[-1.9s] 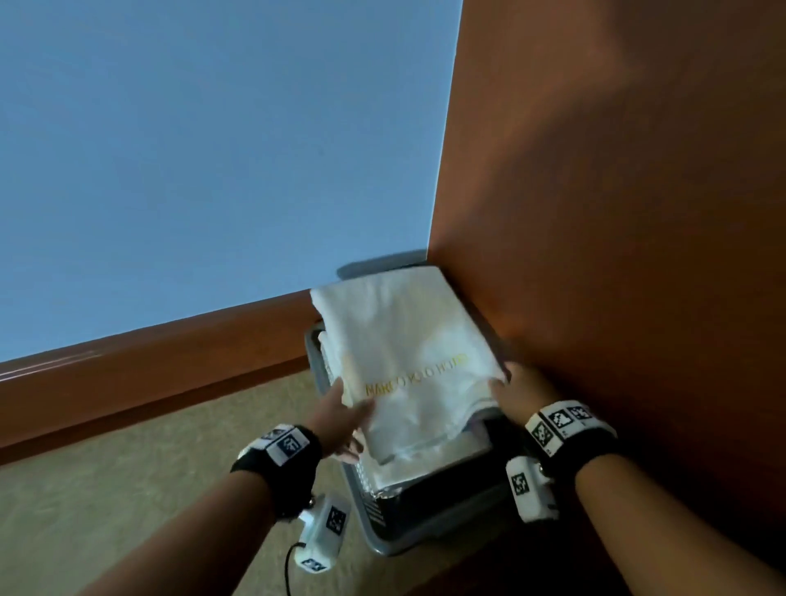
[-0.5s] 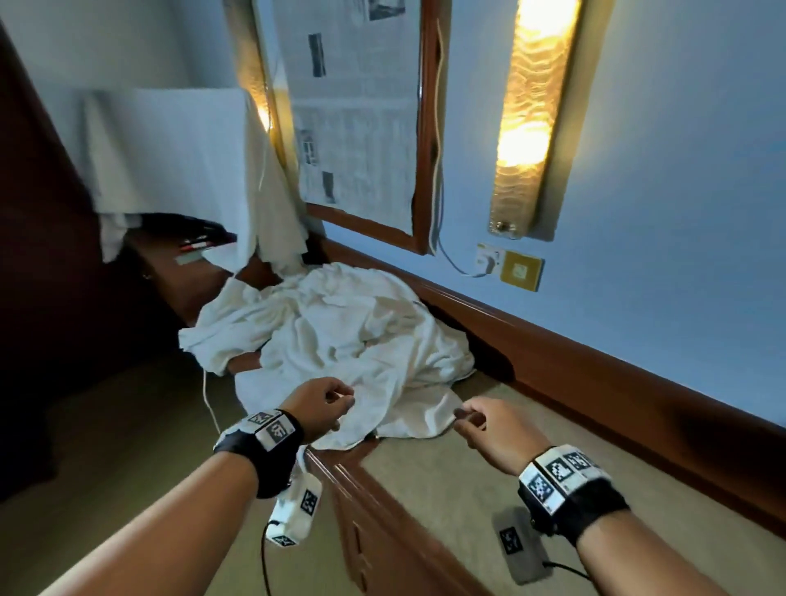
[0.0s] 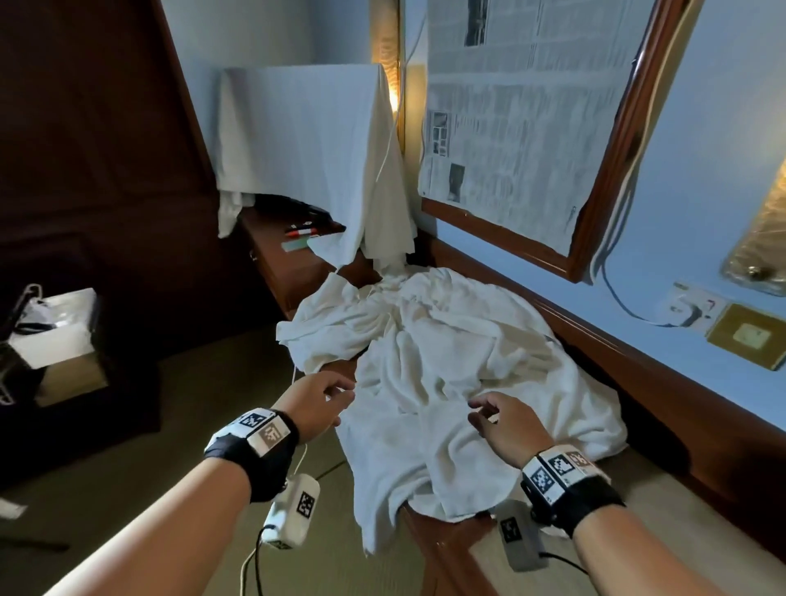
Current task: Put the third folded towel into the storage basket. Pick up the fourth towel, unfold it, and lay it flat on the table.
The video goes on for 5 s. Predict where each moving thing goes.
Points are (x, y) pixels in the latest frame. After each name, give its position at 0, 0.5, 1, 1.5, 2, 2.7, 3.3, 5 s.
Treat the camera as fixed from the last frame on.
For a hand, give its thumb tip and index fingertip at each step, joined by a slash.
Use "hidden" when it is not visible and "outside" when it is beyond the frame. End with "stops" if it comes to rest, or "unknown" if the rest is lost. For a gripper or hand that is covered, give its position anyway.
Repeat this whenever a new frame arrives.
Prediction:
large white bath towel: (454, 369) (454, 369) (454, 369) (464, 373) (446, 327) (507, 169) outside hidden
left hand: (352, 391)/(355, 387) (393, 331)/(394, 331) (440, 353)/(462, 333) (442, 338)/(441, 337) (458, 273)/(451, 273) (464, 174)/(479, 161) outside unknown
right hand: (470, 415)/(466, 405) (483, 355)/(494, 333) (468, 385)/(487, 377) (462, 408)/(475, 399) (441, 308)/(470, 295) (536, 49)/(526, 36) outside unknown

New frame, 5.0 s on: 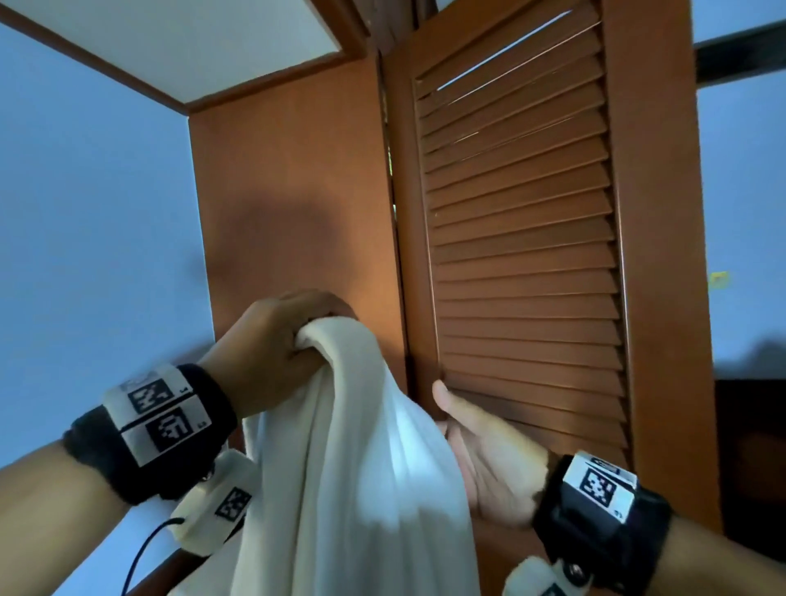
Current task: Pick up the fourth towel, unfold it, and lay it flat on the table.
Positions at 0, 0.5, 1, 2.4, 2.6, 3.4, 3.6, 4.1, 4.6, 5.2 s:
large white bath towel: (356, 479) (384, 462) outside hidden outside outside outside outside outside outside
right hand: (427, 388)/(383, 428) (341, 373)/(327, 359) (283, 547)/(259, 493) outside outside outside/(211, 593) outside (301, 374)/(298, 413) (175, 520)/(200, 551) (185, 541)/(227, 528)

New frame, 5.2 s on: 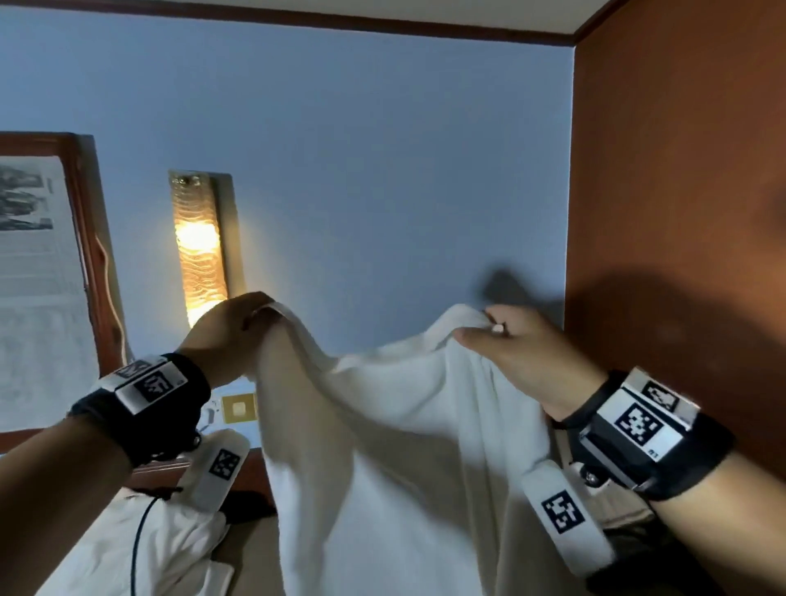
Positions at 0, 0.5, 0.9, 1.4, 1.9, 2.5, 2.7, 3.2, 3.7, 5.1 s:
large white bath towel: (405, 461) (462, 479) (464, 464) (440, 471) (320, 546) (357, 504) (360, 500) (395, 501) (332, 541) outside
left hand: (275, 307)/(283, 322) (388, 322)/(374, 333) (383, 279)/(386, 295) (360, 250)/(359, 262) (322, 293)/(314, 315) (339, 346)/(357, 327) (343, 339)/(348, 346) (386, 333)/(378, 343) (312, 289)/(311, 301) (366, 459)/(337, 480)
right hand: (449, 331)/(474, 343) (470, 328)/(488, 352) (478, 338)/(515, 364) (456, 339)/(481, 358) (471, 344)/(470, 338) (376, 325)/(377, 316) (370, 327)/(387, 324) (398, 337)/(405, 346) (373, 492)/(388, 504) (419, 477)/(451, 469)

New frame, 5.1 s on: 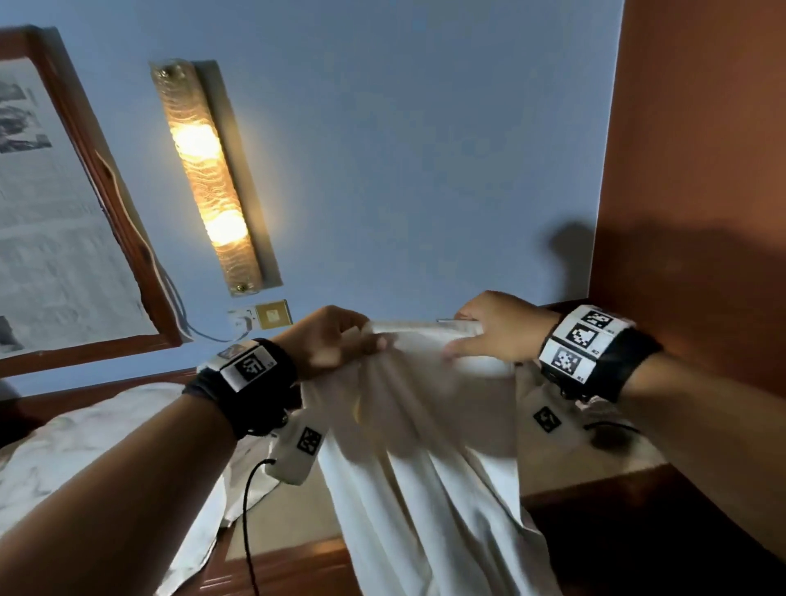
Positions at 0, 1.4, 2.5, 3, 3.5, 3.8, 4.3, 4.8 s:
large white bath towel: (430, 455) (481, 502) (347, 548) (390, 509) (431, 473) (420, 417) (405, 418) (415, 467)
left hand: (391, 336)/(364, 355) (417, 376)/(403, 355) unknown
right hand: (443, 351)/(475, 342) (499, 334)/(525, 356) (501, 418)/(498, 428) unknown

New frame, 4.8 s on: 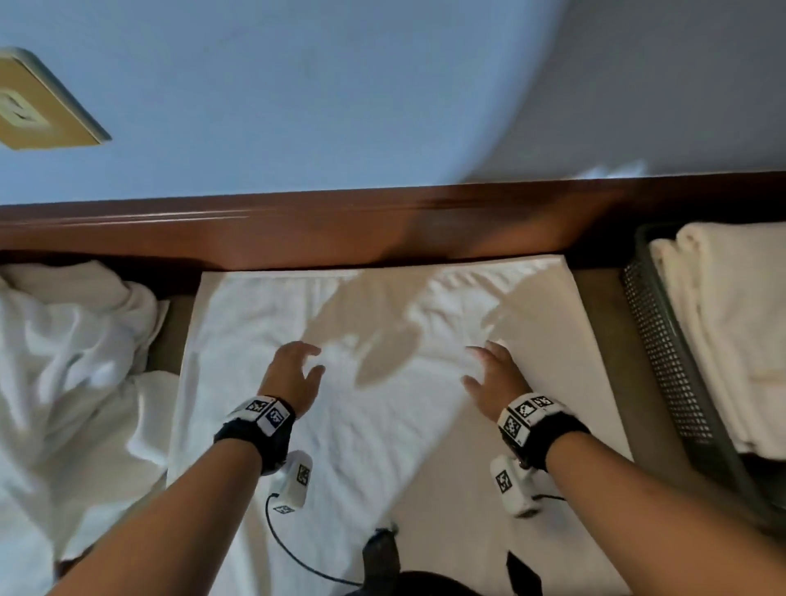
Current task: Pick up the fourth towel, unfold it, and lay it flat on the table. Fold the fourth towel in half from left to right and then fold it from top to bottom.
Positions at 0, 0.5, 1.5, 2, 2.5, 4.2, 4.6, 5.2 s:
large white bath towel: (395, 418) (395, 418) (395, 418) (395, 418) (416, 439) (418, 447) (440, 450) (472, 454)
left hand: (321, 369)/(318, 354) (352, 494)/(361, 460) outside/(324, 573) outside outside outside unknown
right hand: (465, 379)/(471, 350) (597, 572)/(582, 524) (545, 592)/(537, 542) outside/(382, 581) outside/(385, 582) outside unknown

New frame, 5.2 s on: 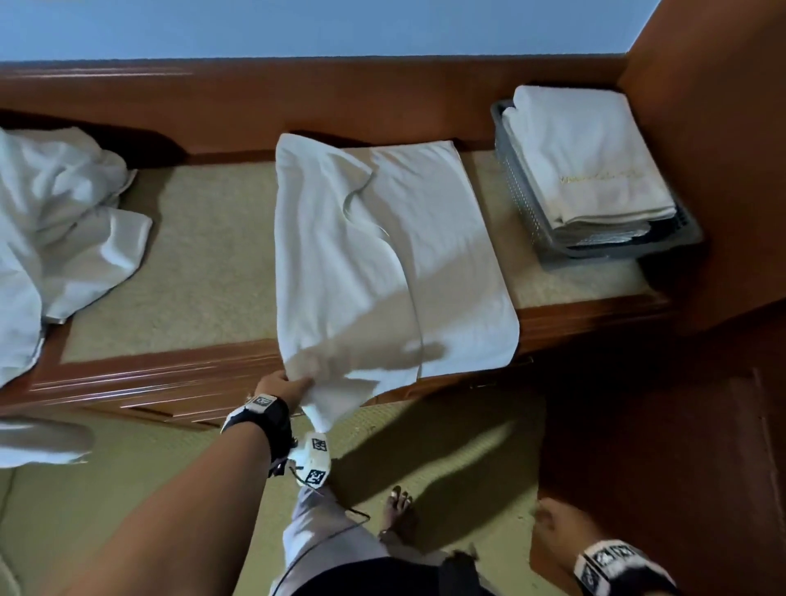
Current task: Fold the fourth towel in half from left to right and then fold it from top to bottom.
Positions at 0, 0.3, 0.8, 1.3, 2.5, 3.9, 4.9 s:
large white bath towel: (376, 273) (390, 276) (391, 278) (393, 270) (378, 266) (380, 285) (341, 267)

